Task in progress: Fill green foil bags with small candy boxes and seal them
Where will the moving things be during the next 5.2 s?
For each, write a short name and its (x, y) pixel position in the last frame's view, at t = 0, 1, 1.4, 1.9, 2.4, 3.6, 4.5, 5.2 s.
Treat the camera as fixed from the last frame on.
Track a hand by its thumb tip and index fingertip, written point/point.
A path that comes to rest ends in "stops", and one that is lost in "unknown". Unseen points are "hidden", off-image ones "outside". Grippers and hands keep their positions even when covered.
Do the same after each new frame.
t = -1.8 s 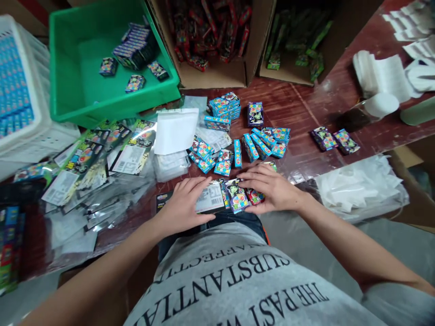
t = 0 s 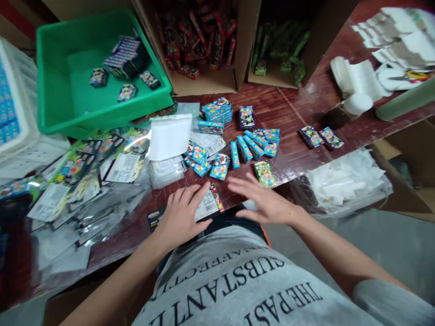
green foil bag: (189, 209) (181, 205) (181, 189) (183, 201) (183, 196) (179, 192) (185, 199) (158, 205)
green candy box: (264, 174) (219, 187) (178, 155) hidden hidden hidden hidden hidden
left hand: (208, 216)/(210, 186) (206, 211)/(206, 175) (199, 183)/(160, 151) (167, 180)/(170, 176) (172, 172)/(176, 175) (174, 167)/(173, 167) (179, 174)/(180, 171) (146, 185)/(147, 158)
right hand: (241, 214)/(230, 184) (229, 200)/(208, 177) (201, 176)/(197, 151) (193, 172)/(194, 161) (191, 174)/(190, 172) (163, 115)/(164, 119) (182, 171)/(165, 155) (200, 162)/(200, 127)

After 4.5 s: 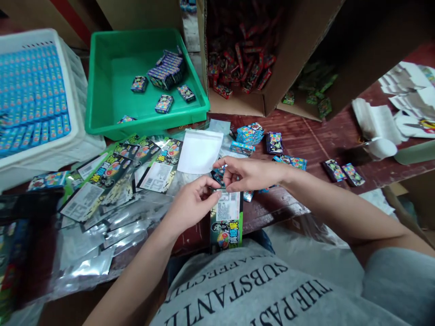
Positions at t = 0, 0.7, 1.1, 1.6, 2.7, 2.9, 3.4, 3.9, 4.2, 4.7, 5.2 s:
green foil bag: (227, 220) (206, 223) (233, 231) (228, 235) (231, 240) (231, 239) (227, 242) stops
left hand: (222, 194)/(220, 190) (200, 204)/(199, 177) (217, 238)/(211, 227) (218, 218)/(214, 195) (221, 201)/(211, 190) (225, 214)/(217, 201) (219, 208)/(216, 206) (212, 215)/(212, 203) (213, 213)/(213, 207) (217, 214)/(217, 209) (219, 215)/(221, 214)
right hand: (227, 192)/(210, 173) (255, 191)/(258, 158) (242, 205)/(259, 165) (247, 205)/(266, 182) (243, 189)/(252, 165) (242, 185)/(251, 166) (232, 212)/(237, 172) (237, 215)/(237, 181) (235, 218)/(237, 176) (248, 209)/(244, 184) (227, 212)/(225, 204)

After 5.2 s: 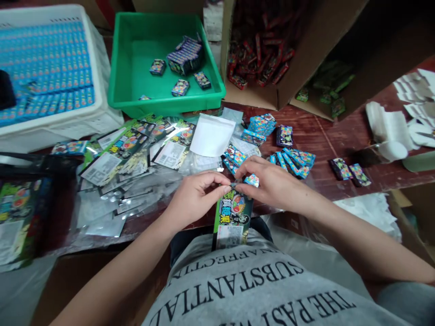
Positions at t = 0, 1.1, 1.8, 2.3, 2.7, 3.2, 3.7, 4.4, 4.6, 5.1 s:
green foil bag: (232, 216) outside outside outside outside outside outside outside outside hidden
green foil bag: (114, 156) (114, 156) (114, 172) (94, 179) (152, 185) (186, 192) (188, 188) (214, 201) (224, 202) (216, 199)
left hand: (230, 189)/(232, 189) outside (37, 169)/(35, 167) (107, 161)/(109, 157) (159, 171)/(162, 164) (194, 176)/(198, 175) (195, 182)/(193, 178) (219, 199)/(218, 192) (221, 192)/(218, 182) (215, 188)/(210, 184)
right hand: (238, 188)/(236, 181) (151, 186)/(142, 171) (116, 201)/(109, 188) (116, 167)/(105, 144) (158, 155)/(152, 138) (192, 167)/(194, 151) (219, 157)/(217, 157) (233, 179)/(230, 172) (225, 184)/(227, 175) (225, 180)/(221, 181)

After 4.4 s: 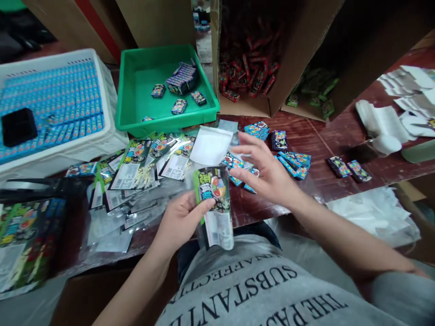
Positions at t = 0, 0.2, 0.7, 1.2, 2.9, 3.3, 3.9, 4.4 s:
green foil bag: (214, 206) (224, 206) (218, 204) (211, 189) stops
blue candy box: hidden (255, 177) (255, 177) (255, 177) hidden hidden (259, 198) (259, 198)
red candy box: hidden hidden hidden (231, 90) (231, 90) (228, 90) (259, 128) (299, 177)
green candy box: hidden hidden hidden (293, 96) (293, 96) (306, 113) (335, 151) (337, 174)
left hand: (219, 203)/(218, 197) (220, 197)/(218, 188) (216, 194)/(211, 191) (198, 181)/(194, 152) unknown
right hand: (228, 183)/(226, 178) (224, 189)/(226, 181) (224, 186)/(222, 188) (289, 144)/(279, 118) (296, 105)/(309, 86) unknown

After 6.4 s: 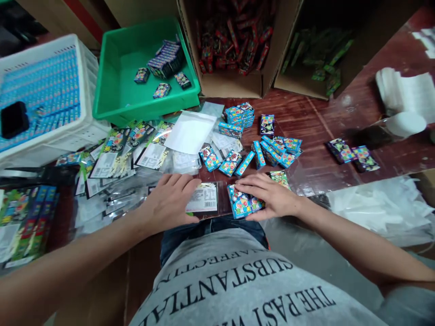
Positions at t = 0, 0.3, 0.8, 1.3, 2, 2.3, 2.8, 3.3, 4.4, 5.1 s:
green foil bag: (187, 197) (198, 202) (205, 200) (207, 196) (206, 198) (202, 199) (196, 201) (193, 200) (197, 196) (188, 188)
blue candy box: (239, 201) (235, 200) (234, 200) (235, 193) hidden hidden hidden hidden hidden hidden
purple candy box: (256, 201) (249, 200) (245, 200) (249, 199) (234, 197) hidden hidden hidden hidden hidden
red candy box: hidden hidden hidden hidden hidden (256, 193) (243, 197) (220, 192) hidden hidden
green candy box: (279, 180) (279, 180) (279, 180) (279, 180) (279, 180) (279, 180) (257, 194) (233, 195) hidden hidden
left hand: (199, 216)/(203, 185) (211, 222)/(210, 191) (218, 218)/(213, 187) (220, 216)/(215, 183) (218, 216)/(215, 183) (216, 216)/(214, 185) (213, 216)/(209, 187) (210, 215)/(204, 185) (193, 183)/(190, 165) (181, 163)/(186, 161)
right hand: (250, 221)/(235, 187) (243, 218)/(229, 189) (238, 214)/(228, 186) (252, 213)/(237, 186) (239, 216)/(232, 180) (249, 217)/(244, 176) (247, 215)/(237, 186) (239, 221)/(225, 181) (212, 177)/(209, 166) (203, 166)/(201, 158)

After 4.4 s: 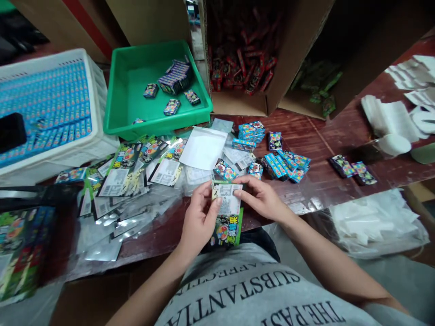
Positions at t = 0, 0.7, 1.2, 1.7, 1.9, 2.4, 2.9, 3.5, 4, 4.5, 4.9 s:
green foil bag: (226, 214) (218, 208) (217, 207) (217, 204) (215, 202) (207, 196) (207, 196) (210, 198) (218, 206) (215, 209) (219, 217)
left hand: (219, 200)/(213, 181) (205, 180)/(208, 177) (209, 178)/(209, 181) (207, 186)/(210, 180) (205, 181)/(209, 182) (194, 149)/(196, 148) (193, 123)/(194, 133) (207, 174)/(209, 174) (214, 186)/(218, 183) (212, 190)/(216, 188) (216, 189)/(216, 188)
right hand: (237, 194)/(233, 182) (228, 183)/(225, 175) (222, 180)/(224, 180) (228, 184)/(224, 180) (221, 171)/(217, 169) (198, 134)/(198, 130) (192, 118)/(193, 109) (217, 147)/(216, 133) (230, 179)/(244, 144) (235, 177)/(247, 136) (221, 186)/(218, 154)

